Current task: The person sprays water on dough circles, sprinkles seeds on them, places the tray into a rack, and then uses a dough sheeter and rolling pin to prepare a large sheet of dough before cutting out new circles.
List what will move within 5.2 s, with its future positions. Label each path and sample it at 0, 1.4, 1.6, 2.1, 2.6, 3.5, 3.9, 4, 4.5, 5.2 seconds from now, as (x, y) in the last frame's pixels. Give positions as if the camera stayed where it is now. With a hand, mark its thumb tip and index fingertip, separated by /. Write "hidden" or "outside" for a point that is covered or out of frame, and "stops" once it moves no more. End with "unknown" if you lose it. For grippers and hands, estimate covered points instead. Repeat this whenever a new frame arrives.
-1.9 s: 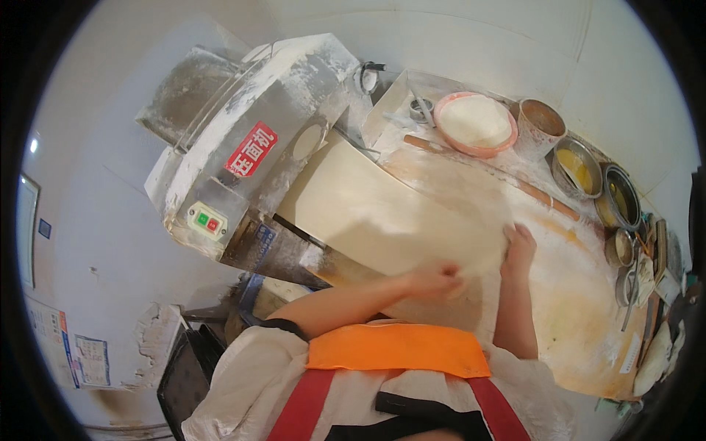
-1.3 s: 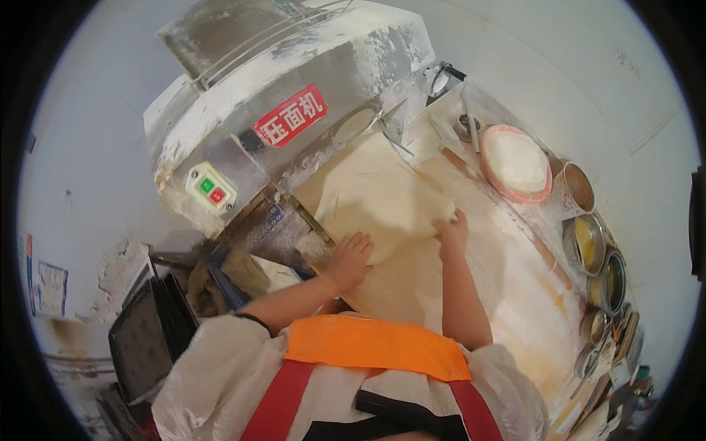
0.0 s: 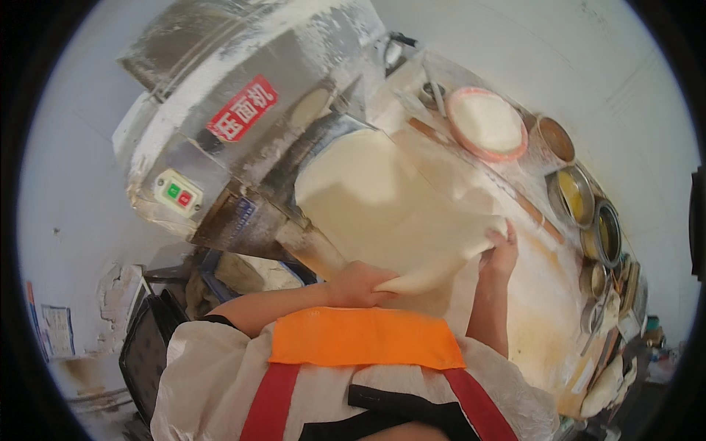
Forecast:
large dough sheet: (392, 215) (415, 237) (408, 232) (408, 232) (408, 232) (417, 239) (420, 236) (417, 191) outside (206, 33)
left hand: (391, 295)/(396, 280) (331, 212)/(322, 178) (188, 203)/(139, 201) (181, 205)/(144, 210) (175, 205)/(150, 211) (368, 224)/(357, 227) (390, 198)/(379, 197) (377, 126)/(367, 124) outside (188, 50)/(175, 22)
right hand: (487, 226)/(500, 212) (423, 243)/(440, 221) (422, 203)/(432, 182) (407, 53)/(403, 50) (483, 121)/(491, 110) (432, 284)/(440, 275) (471, 249)/(465, 246) (504, 199)/(495, 189) outside (207, 216)/(188, 194)

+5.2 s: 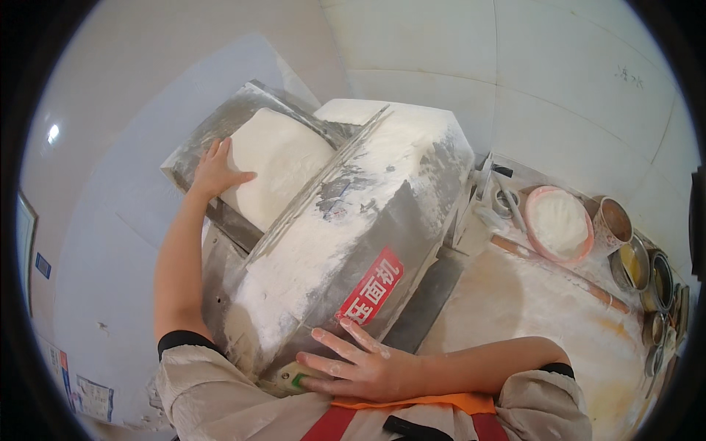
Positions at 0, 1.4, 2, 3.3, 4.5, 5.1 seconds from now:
large dough sheet: (276, 163) (416, 270) (410, 288) (480, 335) (472, 328) (454, 314)
left hand: (252, 176)/(228, 136) (265, 197)/(260, 147) (251, 179)/(245, 146) (532, 394)/(524, 398) (459, 359)/(464, 355) (450, 367)/(448, 356)
right hand: (339, 399)/(313, 381) (400, 272)/(396, 271) (421, 283)/(429, 283) (575, 345)/(574, 335) (551, 276)/(549, 253) (515, 299)/(519, 282)

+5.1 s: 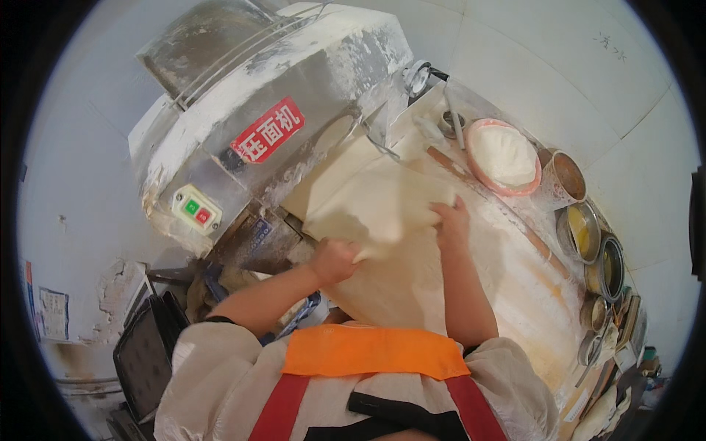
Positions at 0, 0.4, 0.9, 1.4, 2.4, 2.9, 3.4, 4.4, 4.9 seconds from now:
large dough sheet: (366, 204) (413, 250) (378, 216) (450, 273) (441, 268) (442, 270) (413, 196) (227, 44) (220, 39)
left hand: (359, 264)/(358, 252) (418, 330)/(419, 324) (333, 222)/(326, 224) (419, 259)/(413, 229) (414, 270)/(418, 237) (411, 248)/(395, 246) (411, 93)/(383, 81) (225, 85)/(241, 57) (194, 72)/(206, 43)
right hand: (435, 205)/(443, 191) (506, 251)/(515, 236) (422, 204)/(434, 207) (477, 301)/(496, 293) (501, 253)/(504, 246) (488, 304)/(497, 307) (535, 208)/(517, 187) (380, 184)/(384, 181) (341, 214)/(343, 214)

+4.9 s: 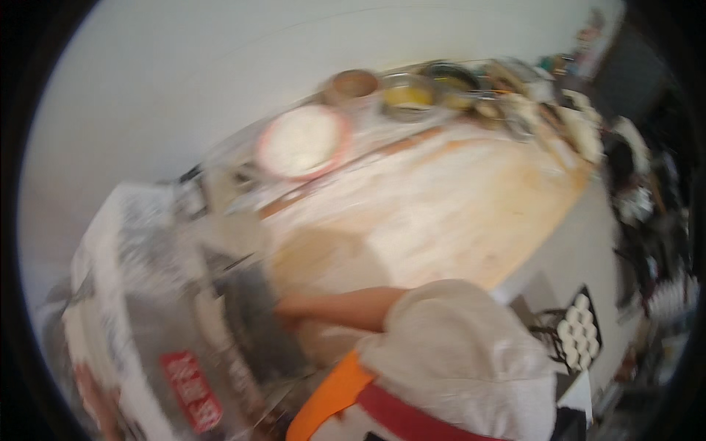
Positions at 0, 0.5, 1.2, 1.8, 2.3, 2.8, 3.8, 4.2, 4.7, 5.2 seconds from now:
large dough sheet: (83, 347) (150, 345) (260, 324) (287, 314) (295, 305) (325, 274) (366, 278) (391, 264) (448, 238) (393, 265)
left hand: (106, 390)/(83, 363) (117, 378)/(96, 355) (101, 393)/(77, 369) (335, 344)/(292, 322) (367, 276)/(361, 271) (326, 339)/(336, 321) (324, 340)/(321, 333) (357, 325)/(356, 317) (432, 287)/(428, 284) (371, 360)/(372, 355)
right hand: (293, 325)/(293, 323) (239, 321)/(236, 319) (267, 306)/(269, 288) (325, 283)/(323, 274) (348, 247)/(338, 249) (347, 223)/(341, 222) (430, 200)/(425, 196) (474, 178)/(469, 174) (533, 172)/(529, 166) (549, 171)/(548, 162)

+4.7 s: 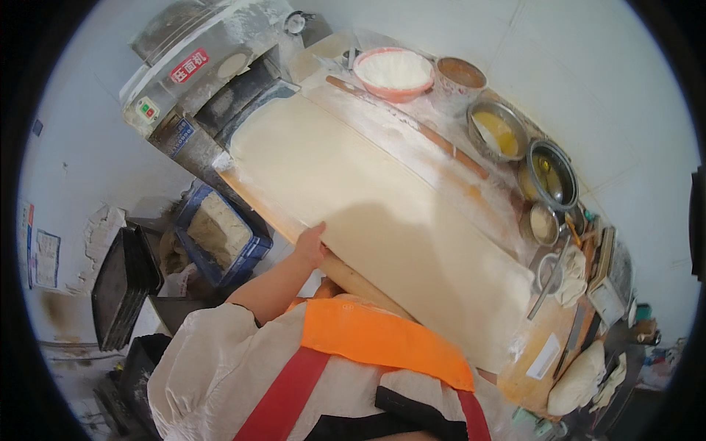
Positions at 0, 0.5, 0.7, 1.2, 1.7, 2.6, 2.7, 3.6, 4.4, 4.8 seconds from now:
large dough sheet: (375, 220) (377, 241) stops
long wooden rolling pin: (410, 122) (410, 122) (410, 122) (410, 126) (391, 143) (455, 213) (457, 215) (415, 305) (400, 325) (365, 296)
left hand: (323, 222)/(329, 223) (247, 191)/(253, 195) (174, 160)/(171, 165) (145, 118)/(139, 127) (145, 122)/(137, 133) (208, 139)/(188, 128) (256, 145)/(245, 124) (360, 274)/(385, 257) (353, 295)/(368, 288) (323, 270)/(334, 262)
right hand: (504, 311)/(510, 304) (518, 337)/(530, 334) (446, 281)/(471, 274) (426, 138)/(431, 124) (407, 155)/(414, 144) (453, 214)/(458, 207) (451, 213)/(456, 207) (451, 335)/(465, 325) (449, 369)/(460, 358) (426, 352)/(434, 339)

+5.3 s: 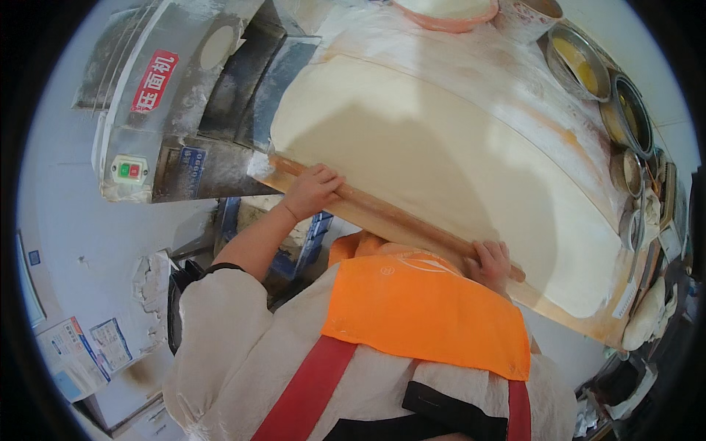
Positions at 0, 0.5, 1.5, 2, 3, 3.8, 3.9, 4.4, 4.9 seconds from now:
long wooden rolling pin: (397, 218) (419, 150) (543, 162) (553, 169) (548, 177) (554, 136) stops
dough docker roller with wooden handle: (659, 168) (659, 168) (659, 168) (659, 168) (662, 168) (599, 231) (570, 195) (292, 76) (510, 186)
round dough cutter with long metal bar handle: (633, 228) (633, 228) (633, 228) (630, 246) (644, 276) (644, 276) (644, 276) hidden hidden
left hand: (334, 198)/(341, 183) (386, 86)/(374, 58) (402, 165)/(412, 131) (528, 191)/(545, 166) (562, 186)/(565, 173) (381, 184)/(371, 163) (374, 195)/(363, 171) (393, 206)/(378, 180) (343, 199)/(320, 191)
right hand: (471, 263)/(476, 246) (451, 177)/(460, 147) (558, 176)/(563, 164) (628, 268)/(629, 271) (651, 170)/(650, 173) (605, 250)/(607, 237) (582, 216)/(581, 201) (317, 82)/(319, 86) (530, 203)/(527, 189)

